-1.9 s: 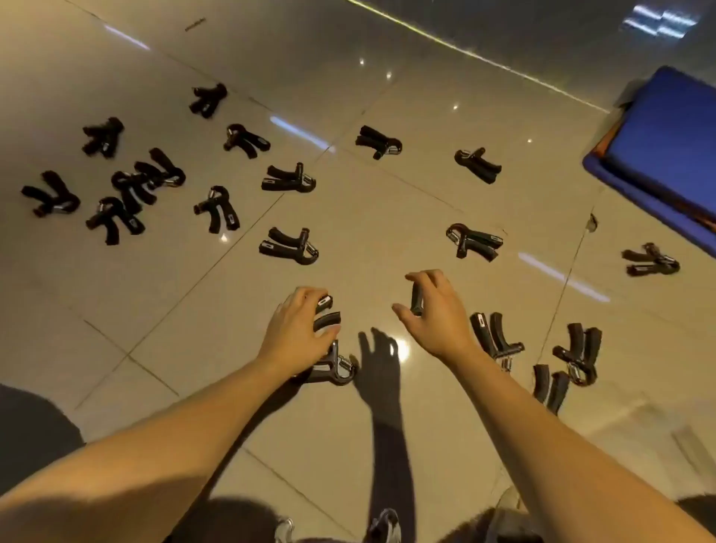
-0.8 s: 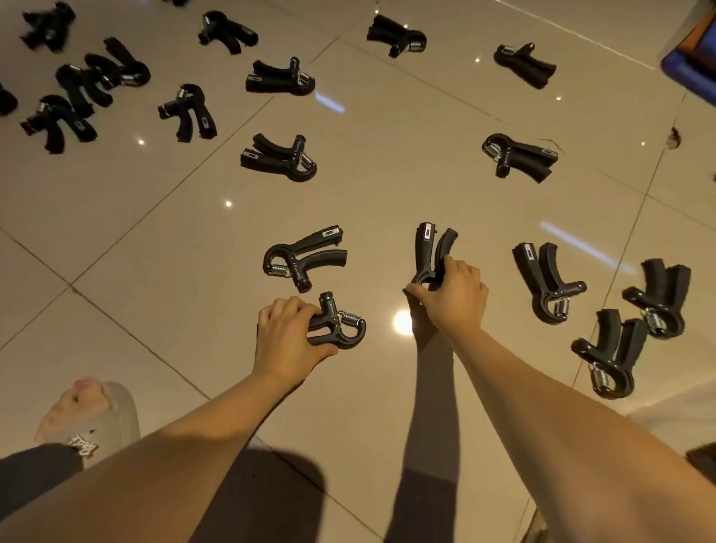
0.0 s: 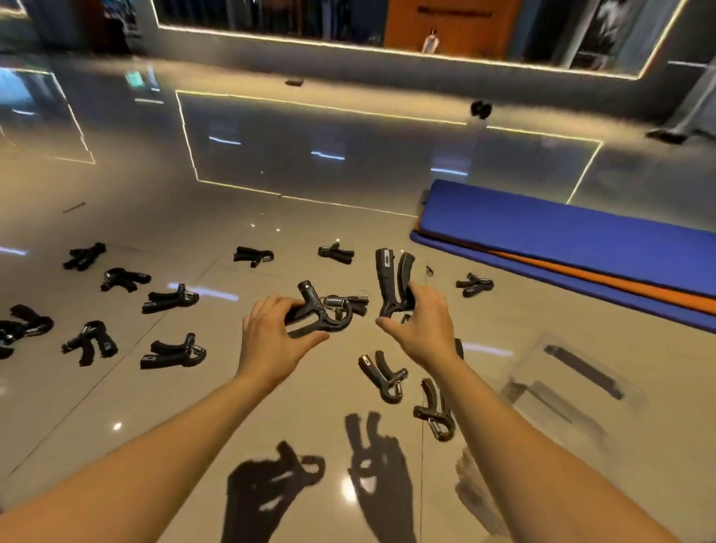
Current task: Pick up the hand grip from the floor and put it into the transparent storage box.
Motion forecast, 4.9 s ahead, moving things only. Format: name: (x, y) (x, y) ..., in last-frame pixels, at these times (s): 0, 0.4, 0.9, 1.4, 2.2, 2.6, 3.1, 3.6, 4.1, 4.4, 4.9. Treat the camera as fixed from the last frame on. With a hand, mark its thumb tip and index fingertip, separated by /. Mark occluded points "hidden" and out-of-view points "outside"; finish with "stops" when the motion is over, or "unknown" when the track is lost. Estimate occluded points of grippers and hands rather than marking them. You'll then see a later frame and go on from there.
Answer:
black hand grip: (394, 284) (518, 268) (577, 351) (529, 424) (486, 429) (489, 434) (495, 430) stops
black hand grip: (318, 312) (454, 274) (502, 303) (524, 347) (504, 336) (503, 336) (507, 333) (551, 333) (554, 316) (563, 296) (566, 302)
left hand: (330, 332)/(309, 306) (448, 298)/(424, 264) (503, 327)/(486, 297) (521, 369)/(510, 343) (503, 357)/(491, 334) (502, 357)/(489, 334) (508, 355)/(497, 332) (545, 351)/(539, 319) (540, 330)/(532, 307) (546, 282)/(532, 299) (538, 315)/(545, 277)
right hand: (377, 315)/(402, 288) (488, 302)/(509, 277) (557, 387)/(577, 357) (530, 461)/(534, 432) (499, 455)/(490, 432) (487, 443)/(488, 424) (515, 392)/(517, 384) (563, 343)/(558, 340) (573, 323)/(568, 321) (575, 311)/(570, 307) (591, 301)/(580, 309)

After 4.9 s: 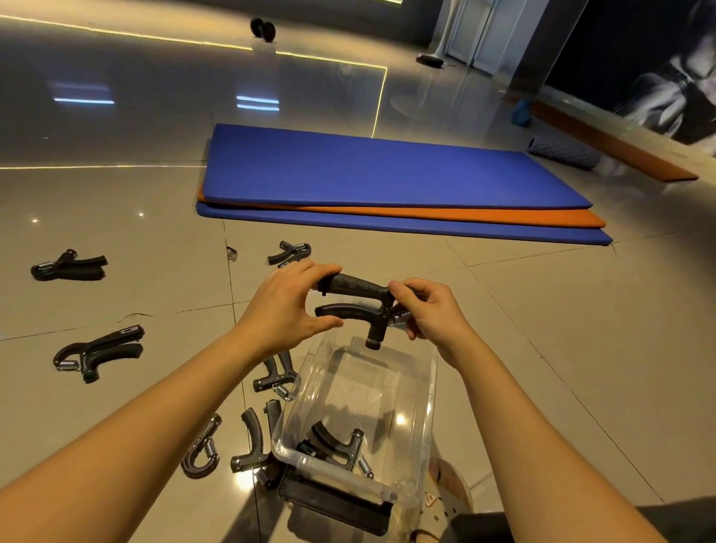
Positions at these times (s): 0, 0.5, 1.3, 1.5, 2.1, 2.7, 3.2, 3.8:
black hand grip: (362, 307) (352, 328) (363, 367) (351, 386) (341, 404) (342, 404) (347, 410) (347, 410)
left hand: (342, 318)/(338, 262) (340, 341)/(331, 294) (319, 371)/(319, 334) (320, 369)/(319, 336) (318, 368)/(320, 337) (318, 368)/(318, 337) (232, 376)/(220, 345) (261, 470)/(271, 412)
right hand: (393, 282)/(385, 293) (351, 339)/(360, 303) (356, 377)/(370, 360) (344, 395)/(358, 382) (340, 416)/(350, 391) (343, 417)/(354, 390) (313, 315)/(325, 302) (251, 358)/(274, 338)

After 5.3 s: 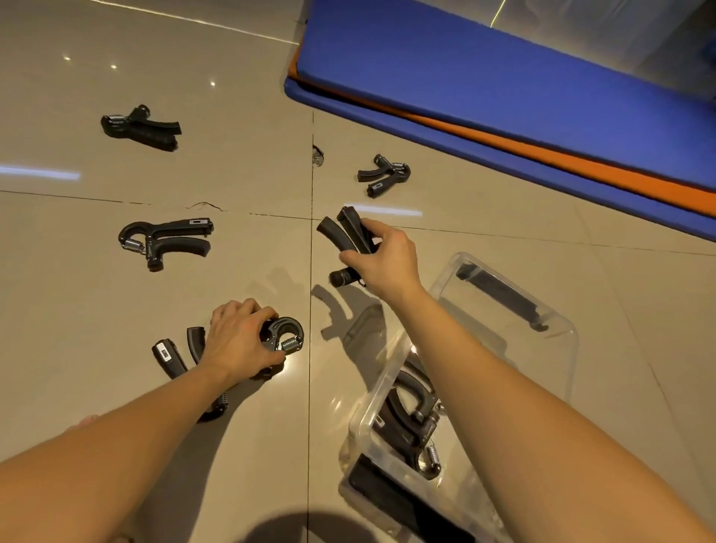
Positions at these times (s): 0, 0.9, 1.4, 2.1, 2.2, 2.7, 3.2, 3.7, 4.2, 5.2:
black hand grip: (350, 244) (514, 323) (441, 323) (439, 333) (439, 333) (471, 360) (471, 360) (471, 360) (471, 360) hidden
black hand grip: (276, 338) (436, 287) (440, 299) (437, 315) (437, 315) (461, 294) (538, 309) (531, 330) (506, 319) (438, 330)
left hand: (288, 353)/(277, 317) (437, 302)/(431, 246) (437, 314)/(439, 268) (435, 333)/(442, 289) (434, 333)/(440, 290) (463, 313)/(462, 258) (539, 315)/(525, 248) (487, 330)/(502, 261) (478, 324)/(492, 263) (427, 329)/(441, 287)
right hand: (344, 254)/(360, 222) (502, 329)/(525, 307) (448, 343)/(446, 312) (437, 345)/(451, 326) (438, 345)/(451, 325) (506, 277)/(495, 284) (559, 295)/(557, 287) (574, 335)/(569, 323) (490, 341)/(509, 297) (436, 345)/(445, 324)

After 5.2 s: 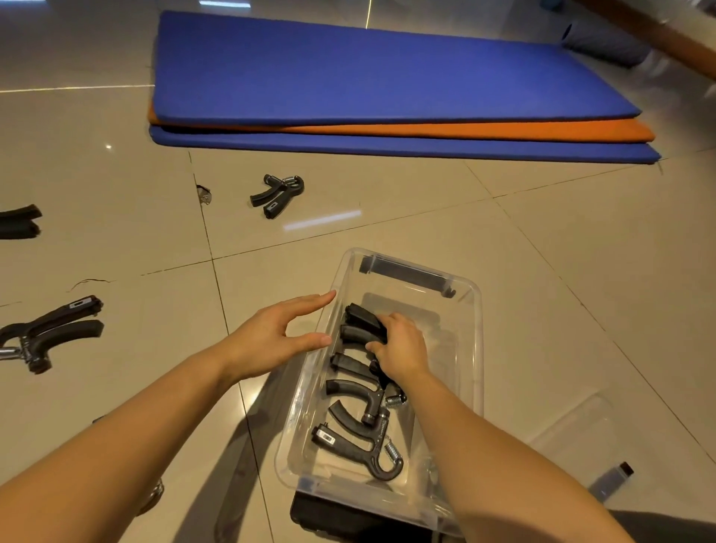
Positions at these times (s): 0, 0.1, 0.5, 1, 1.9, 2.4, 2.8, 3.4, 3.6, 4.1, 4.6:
black hand grip: (365, 328) (365, 326) (368, 328) (378, 343) stops
black hand grip: (150, 495) (150, 495) (150, 495) (150, 495) (96, 457) (172, 375) (181, 387) (158, 331) (217, 292) (500, 191) (441, 182)
black hand grip: (49, 334) (49, 334) (49, 334) (49, 334) (49, 334) (66, 324) (100, 367) (19, 293) (46, 251) (229, 275) (235, 269)
left hand: (330, 337)/(335, 291) (331, 338)/(335, 290) (330, 336)/(334, 289) (250, 346)/(246, 305) (6, 423)/outside (81, 347)/(55, 319) (112, 378)/(98, 349) (48, 309)/(2, 242) (78, 283)/(41, 191) (346, 330)/(335, 144) (320, 162)/(321, 40)
right hand: (367, 343)/(371, 319) (368, 341)/(374, 318) (373, 342)/(381, 314) (335, 289)/(348, 268) (94, 488)/(113, 425) (170, 394)/(187, 349) (177, 408)/(200, 365) (155, 357)/(188, 286) (197, 314)/(238, 232) (417, 225)/(434, 118) (399, 222)/(396, 124)

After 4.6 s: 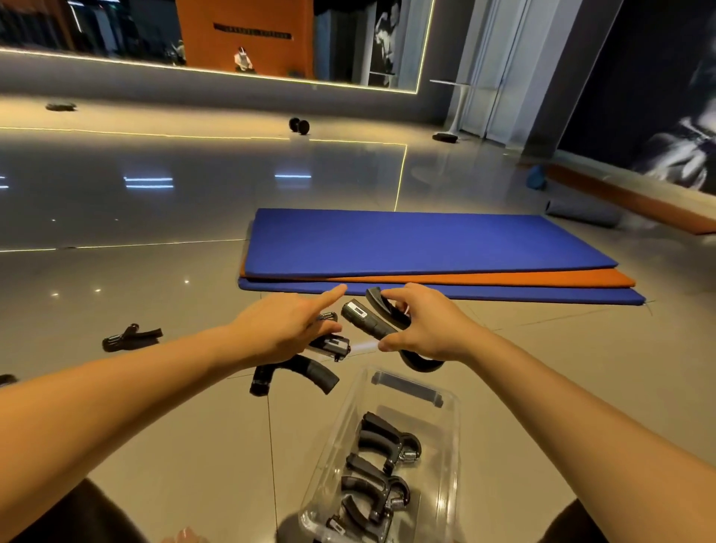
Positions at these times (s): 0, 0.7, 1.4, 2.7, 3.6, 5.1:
black hand grip: (387, 326) (361, 286) (372, 264) (376, 292) (402, 356) (364, 474)
black hand grip: (300, 360) (310, 329) (317, 307) (312, 339) (313, 365) (309, 408)
left hand: (339, 317)/(343, 273) (346, 289)/(352, 275) (346, 260)/(342, 263) (359, 307)/(356, 267) (345, 354)/(350, 343) (333, 391)/(345, 384)
right hand: (372, 342)/(374, 300) (366, 299)/(366, 273) (410, 262)/(405, 250) (371, 308)/(375, 269) (396, 366)/(403, 343) (370, 412)/(373, 410)

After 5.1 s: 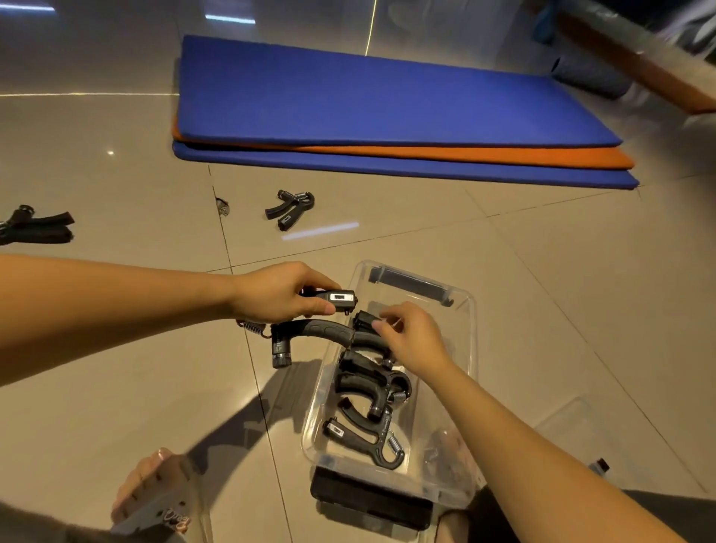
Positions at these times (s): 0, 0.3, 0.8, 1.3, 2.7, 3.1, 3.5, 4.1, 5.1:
black hand grip: (302, 325) (327, 329) (420, 271) (429, 267) (402, 340) (398, 358) (382, 389) (363, 431) (373, 437)
left hand: (334, 303)/(347, 292) (363, 310)/(372, 304) (383, 255)/(361, 240) (431, 292)/(424, 279) (382, 367)/(401, 335) (380, 383)/(400, 348) (351, 382)/(378, 308) (336, 382)/(362, 288) (330, 396)/(354, 301)
right hand: (374, 320)/(376, 316) (372, 297)/(368, 306) (454, 302)/(450, 303) (409, 315)/(419, 310) (388, 372)/(424, 296) (385, 381)/(412, 315) (391, 420)/(405, 364) (369, 448)/(382, 401) (384, 425)/(396, 390)

